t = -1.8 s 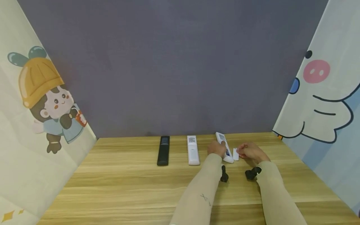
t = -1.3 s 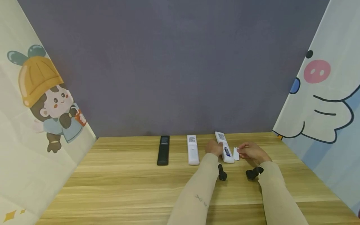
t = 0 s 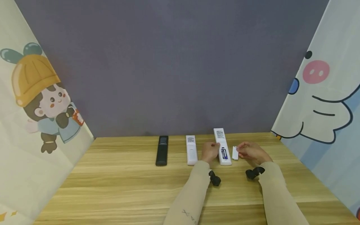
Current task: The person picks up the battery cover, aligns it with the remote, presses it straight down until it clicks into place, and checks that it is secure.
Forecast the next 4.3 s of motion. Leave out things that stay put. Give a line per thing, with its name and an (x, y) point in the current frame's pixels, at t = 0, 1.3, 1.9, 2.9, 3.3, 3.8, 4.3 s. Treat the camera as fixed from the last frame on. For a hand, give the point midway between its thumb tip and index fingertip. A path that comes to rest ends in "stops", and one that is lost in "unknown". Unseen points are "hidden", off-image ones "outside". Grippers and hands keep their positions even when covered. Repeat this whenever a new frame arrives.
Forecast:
white battery cover: (235, 153) (227, 149) (224, 151) stops
right hand: (239, 150) (233, 146) (229, 147) (228, 148) stops

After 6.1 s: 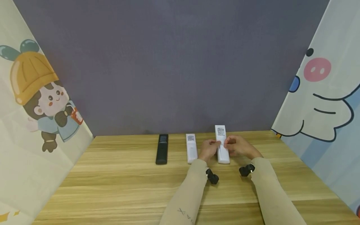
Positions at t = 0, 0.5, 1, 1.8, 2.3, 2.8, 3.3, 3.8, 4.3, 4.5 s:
left hand: (222, 142) (223, 144) (223, 144) (223, 144) (224, 147) (225, 148) (227, 149) (227, 151) stops

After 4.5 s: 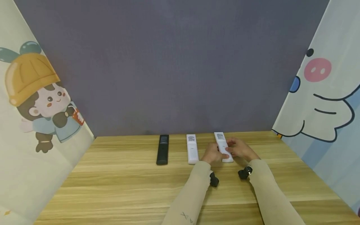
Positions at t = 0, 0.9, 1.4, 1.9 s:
left hand: (228, 154) (227, 155) (224, 165) (218, 176)

